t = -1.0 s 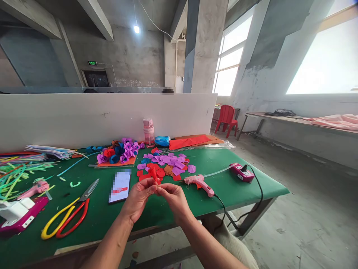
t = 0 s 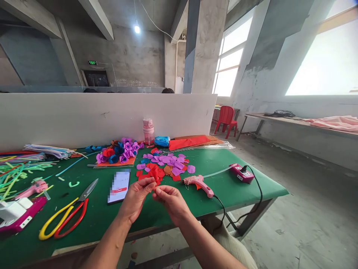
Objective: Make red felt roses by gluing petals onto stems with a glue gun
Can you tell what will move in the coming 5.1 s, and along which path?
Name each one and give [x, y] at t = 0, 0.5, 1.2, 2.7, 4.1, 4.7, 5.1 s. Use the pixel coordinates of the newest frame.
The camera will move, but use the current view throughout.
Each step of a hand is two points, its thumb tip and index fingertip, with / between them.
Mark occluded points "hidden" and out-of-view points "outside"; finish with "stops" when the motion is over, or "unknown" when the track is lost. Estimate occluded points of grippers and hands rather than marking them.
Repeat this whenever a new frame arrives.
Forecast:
red felt rose on stem: [154, 178] [152, 178] [148, 181] [152, 178] [153, 192] [152, 202] [149, 198]
left hand: [156, 184]/[156, 181] [155, 185]/[157, 185] [153, 189]/[153, 191] [157, 187]/[155, 191] [158, 204]/[153, 203] [159, 214]/[154, 214] [157, 210]/[153, 210]
right hand: [157, 190]/[154, 192] [154, 192]/[151, 195] [157, 192]/[153, 191] [168, 178]/[165, 174] [173, 189]/[167, 187] [167, 208]/[162, 206] [157, 223]/[156, 224]

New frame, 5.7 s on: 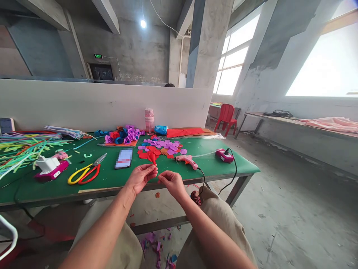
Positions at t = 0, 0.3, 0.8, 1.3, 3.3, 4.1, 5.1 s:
red felt rose on stem: [153, 159] [149, 159] [143, 157] [142, 159] stops
pink glue gun: [187, 160] [187, 160] [187, 160] [187, 153] [162, 162] [163, 161] [167, 160]
left hand: [156, 166]/[156, 166] [153, 167]/[153, 166] [145, 165]/[145, 164] [144, 168]/[144, 167] [146, 165]/[145, 166] stops
right hand: [159, 176]/[158, 180] [156, 177]/[155, 181] [192, 153]/[191, 154] [189, 156]/[188, 157] [164, 168]/[163, 167] [164, 168]/[163, 167] [167, 165]/[167, 168]

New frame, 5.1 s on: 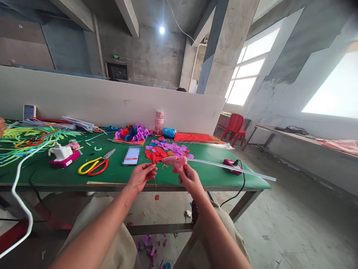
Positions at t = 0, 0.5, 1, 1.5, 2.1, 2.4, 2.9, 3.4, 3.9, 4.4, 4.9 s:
red felt rose on stem: [153, 159] [153, 159] [152, 158] [153, 159] [153, 159] [154, 159] [154, 159] [154, 159] [153, 159] [155, 162] [155, 167]
pink glue gun: [176, 162] [189, 160] [177, 163] [174, 163] [173, 163] [175, 162] [173, 163] [174, 164] [177, 163] [188, 161] [189, 165]
right hand: [177, 168]/[175, 170] [190, 161]/[189, 164] [179, 166]/[176, 170] [176, 167]/[175, 172] [175, 167]/[174, 172] [177, 166]/[175, 171] [175, 167]/[174, 172] [176, 168]/[175, 172] [179, 166]/[177, 170] [187, 165]/[187, 167] [192, 165]/[194, 168]

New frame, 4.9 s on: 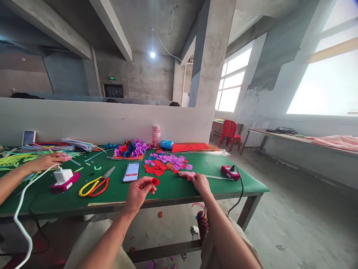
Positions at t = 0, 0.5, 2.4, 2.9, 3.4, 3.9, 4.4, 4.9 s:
red felt rose on stem: [156, 182] [149, 170] [152, 156] [158, 159] [162, 164] [157, 165] [154, 162] [155, 160]
pink glue gun: [189, 176] [189, 174] [194, 167] stops
red felt petal: hidden hidden hidden [167, 163] [164, 168] [162, 174] hidden hidden
bunch of red felt petals: [156, 168] [156, 168] [156, 168] [156, 168] [156, 168] [156, 168] [160, 170] [163, 167]
left hand: [155, 183]/[156, 183] [153, 176]/[152, 176] [161, 160]/[158, 162] [165, 166]/[165, 168] [164, 169]/[164, 172] [160, 170]/[158, 173] [155, 163]/[155, 165] [154, 163]/[156, 163]
right hand: [191, 176]/[194, 179] [186, 177]/[183, 179] [166, 165]/[165, 167] [168, 165]/[169, 168] [174, 168]/[174, 169] [173, 173]/[169, 173] [169, 168]/[166, 165] [172, 162]/[170, 159]

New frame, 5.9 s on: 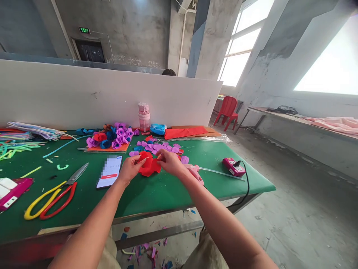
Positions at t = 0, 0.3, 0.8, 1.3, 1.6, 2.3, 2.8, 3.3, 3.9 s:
red felt rose on stem: [143, 157] [142, 159] [135, 156] [120, 151] [114, 153] [123, 154] [125, 154] [131, 156] [130, 156]
bunch of red felt petals: [150, 166] [151, 165] [145, 166] [143, 165] [143, 165] [141, 160] [146, 159] [144, 158] [150, 161]
left hand: [148, 160]/[147, 164] [141, 165]/[144, 166] [146, 162]/[146, 161] [133, 157]/[130, 158] [129, 156]/[127, 159] [137, 159]/[135, 162] [138, 158]/[138, 161] [144, 161]/[143, 163] [139, 165]/[142, 165]
right hand: [160, 162]/[156, 157] [160, 156]/[156, 151] [151, 164]/[143, 155] [154, 151]/[153, 154] [164, 146]/[163, 143] [139, 162]/[138, 153] [151, 156]/[152, 158] [146, 164]/[145, 161] [154, 163]/[156, 165]

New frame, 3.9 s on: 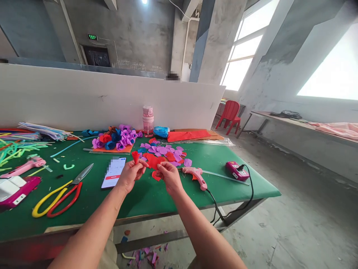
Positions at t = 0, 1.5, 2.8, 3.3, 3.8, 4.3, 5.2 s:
red felt rose on stem: [135, 157] [148, 162] [133, 157] [135, 156] [121, 155] [123, 155] [121, 156]
left hand: [144, 166]/[146, 166] [160, 171]/[154, 175] [147, 163]/[142, 166] [147, 162]/[143, 166] [136, 156]/[133, 160] [136, 157]/[134, 161] [134, 159]/[131, 163]
right hand: [158, 164]/[160, 166] [162, 168]/[162, 172] [160, 194]/[158, 189] [152, 163]/[155, 161] [139, 186]/[138, 182] [159, 166]/[155, 162] [161, 177]/[157, 171]

